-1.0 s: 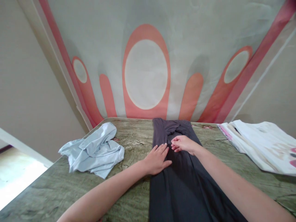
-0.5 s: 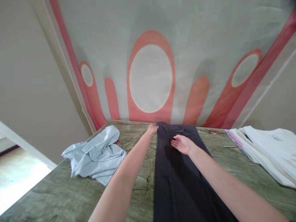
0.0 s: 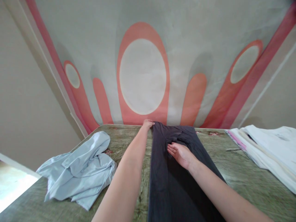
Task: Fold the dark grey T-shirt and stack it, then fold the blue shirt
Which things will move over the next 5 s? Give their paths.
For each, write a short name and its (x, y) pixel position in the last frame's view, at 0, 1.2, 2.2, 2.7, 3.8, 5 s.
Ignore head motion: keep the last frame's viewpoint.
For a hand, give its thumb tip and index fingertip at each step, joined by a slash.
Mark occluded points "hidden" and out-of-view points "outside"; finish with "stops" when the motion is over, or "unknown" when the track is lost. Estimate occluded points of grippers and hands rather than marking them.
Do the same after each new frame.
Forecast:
dark grey T-shirt: (181, 170) (183, 176) (185, 176) (185, 179) (186, 181) (184, 177)
left hand: (155, 120)/(153, 119) (165, 153)/(164, 142) (166, 195)/(170, 175) (166, 196)/(168, 175) (160, 174)/(165, 163) (170, 151)/(168, 141)
right hand: (170, 146)/(173, 143) (172, 147)/(172, 139) (173, 149)/(172, 143) (169, 155)/(167, 154) (169, 165)/(169, 167) (178, 214)/(172, 213)

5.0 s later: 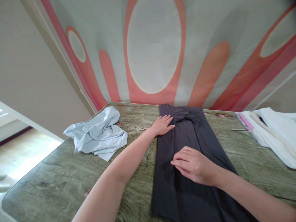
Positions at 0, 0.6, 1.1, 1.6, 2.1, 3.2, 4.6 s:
left hand: (174, 126)/(173, 118) (174, 126)/(173, 118) (174, 126)/(173, 118) (176, 122)/(176, 118) (179, 112)/(178, 110) (163, 134)/(165, 126) (169, 148)/(169, 132)
right hand: (178, 167)/(173, 166) (179, 178)/(177, 179) (178, 190)/(181, 192) (185, 199)/(180, 197) (187, 198)/(183, 198) (182, 115)/(185, 112) (179, 138)/(174, 129)

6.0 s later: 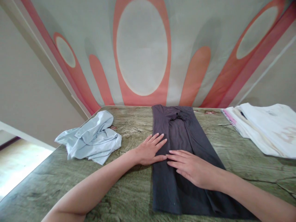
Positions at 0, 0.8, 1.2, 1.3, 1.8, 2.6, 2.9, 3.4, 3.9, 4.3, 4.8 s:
dark grey T-shirt: (180, 143) (180, 143) (179, 143) (180, 143) (178, 143) (178, 143) (180, 145) (178, 142) (177, 139) (177, 141) (176, 139)
right hand: (179, 171)/(168, 164) (188, 146)/(186, 134) (185, 156)/(182, 139) unknown

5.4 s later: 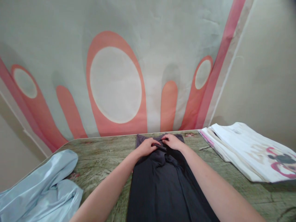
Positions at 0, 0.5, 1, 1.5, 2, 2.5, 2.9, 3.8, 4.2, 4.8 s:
left hand: (156, 147)/(160, 146) (136, 132)/(139, 138) (151, 130)/(156, 138) (168, 149)/(168, 143) (163, 153)/(165, 144) (161, 154)/(160, 139) (157, 152)/(160, 137) (157, 146)/(158, 145) (150, 147)/(153, 144) (168, 166)/(174, 161)
right hand: (163, 141)/(161, 142) (161, 144)/(163, 143) (164, 136)/(166, 136) (156, 142)/(157, 142) (178, 132)/(174, 130) (175, 132)/(174, 132) (175, 129)/(174, 130) (173, 133)/(173, 133) (174, 133)/(174, 133) (174, 133)/(176, 133)

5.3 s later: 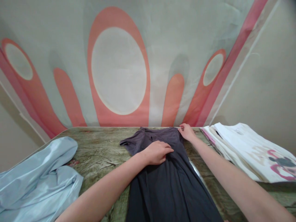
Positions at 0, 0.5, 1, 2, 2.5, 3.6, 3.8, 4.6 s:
dark grey T-shirt: (163, 171) (163, 171) (163, 171) (168, 171) stops
left hand: (166, 156)/(175, 153) (172, 161)/(174, 160) (170, 155)/(170, 155) (170, 154)/(174, 153) (169, 150)/(170, 150) (174, 160)/(174, 159) (172, 164)/(174, 158) (190, 188)/(184, 168)
right hand: (179, 128)/(180, 127) (179, 134)/(179, 131) (180, 136)/(182, 134) (184, 156)/(187, 158) (191, 186)/(197, 192) (201, 167)/(200, 170) (192, 176)/(194, 178) (194, 177)/(199, 183)

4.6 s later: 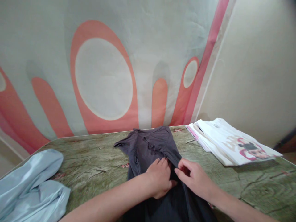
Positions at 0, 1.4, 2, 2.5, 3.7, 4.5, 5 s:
right hand: (177, 171)/(182, 176) (171, 181)/(174, 183) (173, 180)/(173, 184) (174, 154)/(172, 156) (168, 126)/(167, 127) (163, 132)/(160, 129) (160, 134)/(160, 129)

